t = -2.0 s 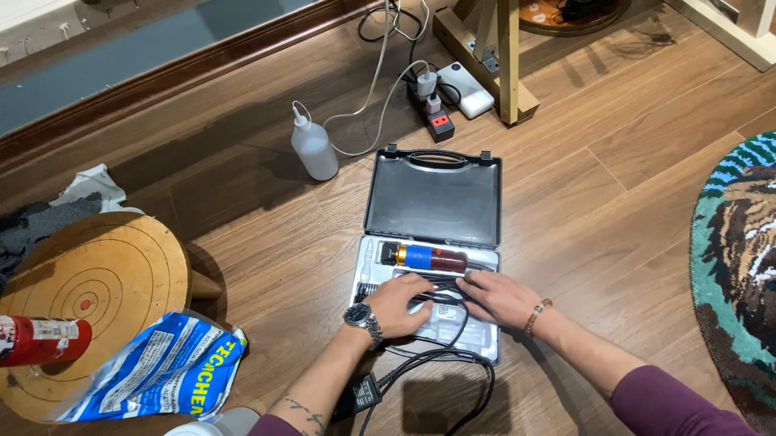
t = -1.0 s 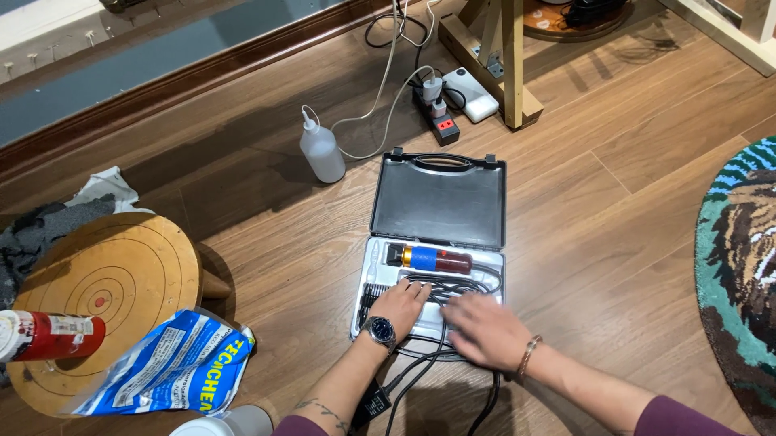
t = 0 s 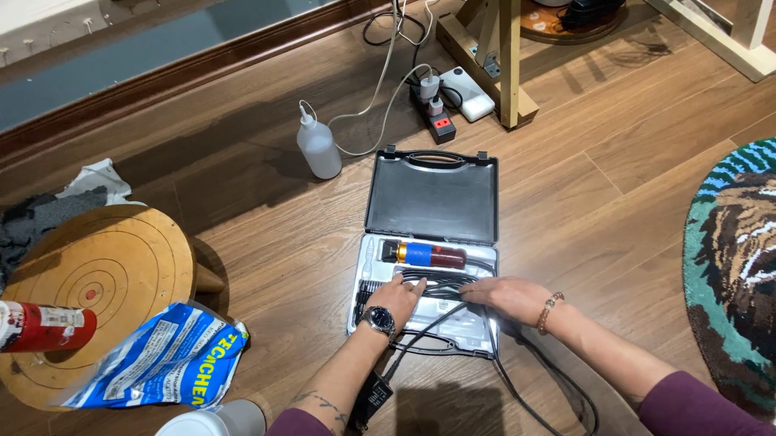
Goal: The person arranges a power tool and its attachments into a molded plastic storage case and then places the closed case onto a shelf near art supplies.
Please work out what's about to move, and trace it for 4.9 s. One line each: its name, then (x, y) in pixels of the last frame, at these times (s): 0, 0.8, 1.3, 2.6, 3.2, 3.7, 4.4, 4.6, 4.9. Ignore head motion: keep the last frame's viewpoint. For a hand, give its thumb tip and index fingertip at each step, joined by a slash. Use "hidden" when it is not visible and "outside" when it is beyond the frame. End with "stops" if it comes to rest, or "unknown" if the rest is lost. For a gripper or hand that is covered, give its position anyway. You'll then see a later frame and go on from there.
black power cord: (441, 287) (445, 286) (445, 286) (432, 282) (422, 282) (416, 283) (436, 283) stops
black power adapter: (373, 396) (373, 396) (373, 396) (373, 396) (397, 381) (411, 397) stops
left hand: (403, 297)/(423, 279) (411, 297)/(430, 279) (414, 299)/(428, 280) (438, 320)/(446, 305) (305, 299)/(303, 305) (354, 300)/(342, 280) (410, 285)/(413, 262) (400, 283)/(412, 259) (397, 285)/(403, 258)
right hand: (483, 299)/(465, 298) (509, 323)/(504, 329) (500, 363)/(485, 338) (459, 300)/(463, 303) (455, 282)/(453, 277) (450, 286)/(443, 277) (477, 284)/(466, 277) (472, 296)/(464, 281) (465, 297)/(456, 277)

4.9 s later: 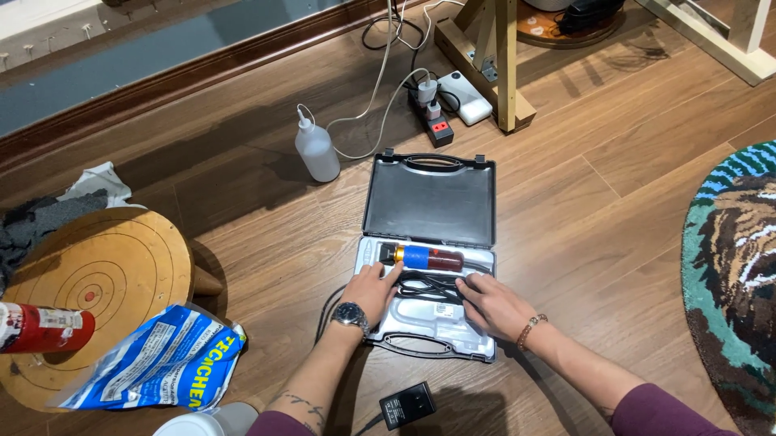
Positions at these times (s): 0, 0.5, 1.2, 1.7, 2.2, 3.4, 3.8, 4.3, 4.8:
black power cord: (429, 287) (418, 286) (421, 287) (433, 285) (447, 289) (434, 286) (433, 289) (436, 287) (428, 287)
black power adapter: (407, 405) (407, 405) (432, 405) (450, 383) stops
left hand: (395, 288)/(402, 261) (349, 288)/(350, 283) (417, 315)/(423, 316) (431, 302)/(429, 275) (431, 300)/(430, 273) (441, 303)/(433, 263) (418, 278)/(426, 276) (407, 286)/(417, 286) (387, 284)/(400, 280)
right hand: (463, 301)/(454, 281) (440, 288)/(446, 276) (444, 287)/(427, 279) (441, 289)/(438, 281) (462, 341)/(449, 336) (463, 278)/(455, 271) (453, 299)/(445, 275) (467, 296)/(453, 276) (468, 296)/(452, 278)

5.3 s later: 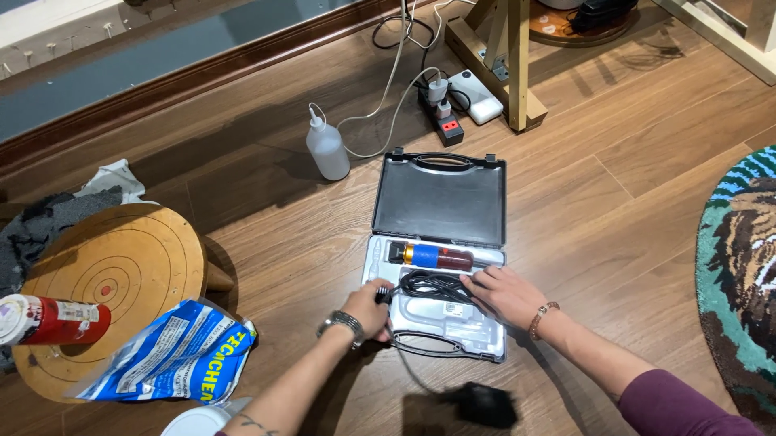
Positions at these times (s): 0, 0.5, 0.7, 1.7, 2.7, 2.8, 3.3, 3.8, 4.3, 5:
black power adapter: (485, 406) (546, 394) (550, 369) (541, 376) (539, 326) (531, 310) (501, 318) (487, 326) (479, 322) (471, 333)
left hand: (381, 304)/(392, 289) (404, 310)/(406, 318) (397, 306)/(397, 301) (403, 313)/(420, 283) (404, 312)/(418, 284) (405, 313)/(419, 284) (411, 311)/(420, 284) (412, 305)/(419, 287) (413, 300)/(419, 288) (433, 307)/(416, 290)
right hand: (474, 296)/(461, 278) (473, 299)/(461, 278) (472, 300)/(460, 278) (476, 305)/(463, 272) (537, 349)/(530, 318) (528, 327)/(527, 299) (500, 290)/(502, 304) (476, 302)/(495, 323) (488, 294)/(493, 321) (475, 351)/(475, 319)

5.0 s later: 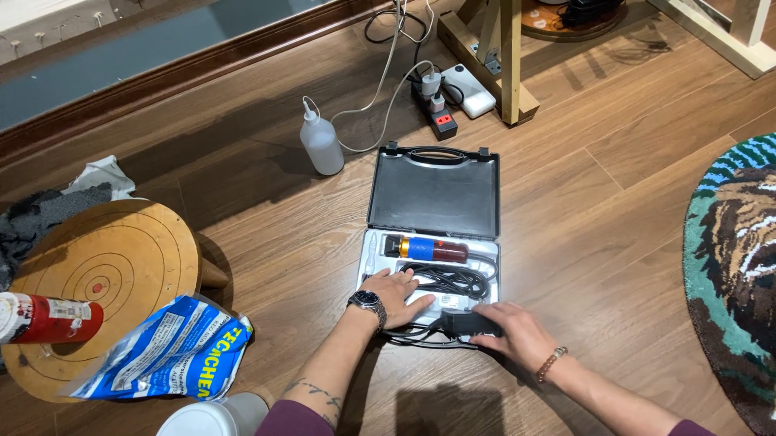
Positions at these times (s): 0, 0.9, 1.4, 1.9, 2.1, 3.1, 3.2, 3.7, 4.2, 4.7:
black power cord: (445, 280) (446, 280) (446, 279) (447, 279) (444, 280) (431, 280) (429, 280) (424, 280) (427, 280) (432, 276)
left hand: (433, 298)/(414, 283) (427, 319)/(411, 285) (427, 318)/(413, 283) (427, 318)/(413, 283) (429, 317)/(416, 282) (431, 315)/(415, 279) (430, 316)/(406, 276) (371, 283)/(368, 263) (403, 278)/(407, 241) (441, 312)/(434, 279)
right hand: (474, 341)/(473, 310) (471, 335)/(476, 318) (493, 336)/(482, 303) (483, 332)/(482, 293) (471, 303)/(467, 277) (470, 284)/(448, 273) (471, 285)/(449, 275) (470, 286)/(446, 274) (470, 288)/(448, 276) (471, 291)/(457, 280)

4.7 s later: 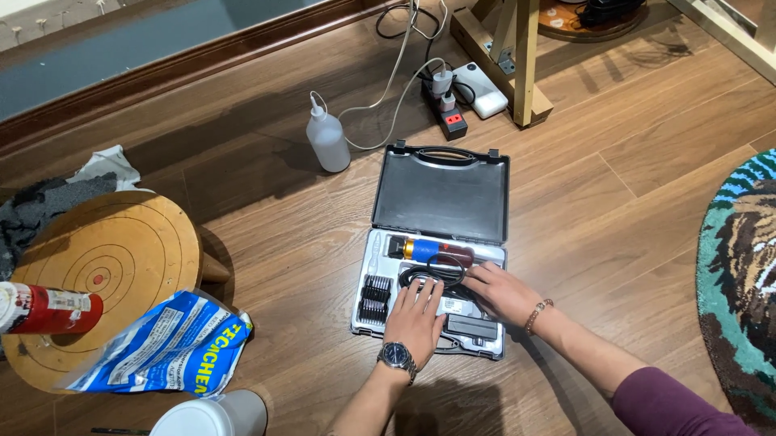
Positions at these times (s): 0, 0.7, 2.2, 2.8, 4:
black power cord: (436, 277) (433, 278) (450, 282) stops
left hand: (445, 314)/(438, 281) (415, 310)/(421, 285) (424, 303)/(434, 273) (423, 301)/(434, 270) (435, 305)/(457, 276)
right hand: (476, 294)/(462, 282) (478, 301)/(450, 277) (490, 257)/(494, 267) (502, 302)/(501, 294) (495, 308)/(481, 261)

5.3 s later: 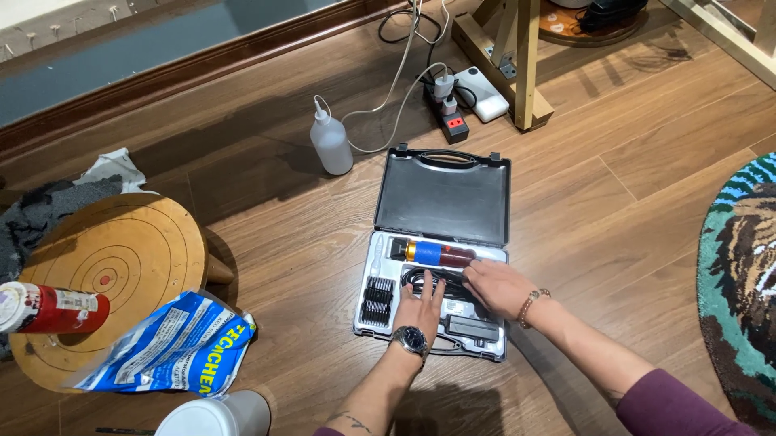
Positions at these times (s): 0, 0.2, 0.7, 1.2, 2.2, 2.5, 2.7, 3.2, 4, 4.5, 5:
left hand: (427, 310)/(442, 281) (429, 310)/(445, 279) (434, 314)/(457, 287) (434, 314)/(452, 294) (422, 310)/(428, 276) (420, 312)/(447, 276) (419, 313)/(440, 278) (425, 309)/(436, 280) (445, 315)/(456, 275) (454, 309)/(454, 275) (459, 312)/(451, 278)
right hand: (465, 283)/(469, 282) (471, 273)/(472, 272) (485, 266)/(476, 253) (459, 274)/(448, 270) (460, 292)/(459, 286) (458, 287)/(456, 278) (461, 289)/(453, 282) (466, 291)/(457, 278) (486, 289)/(477, 283) (505, 233)/(513, 217) (509, 231)/(513, 216)

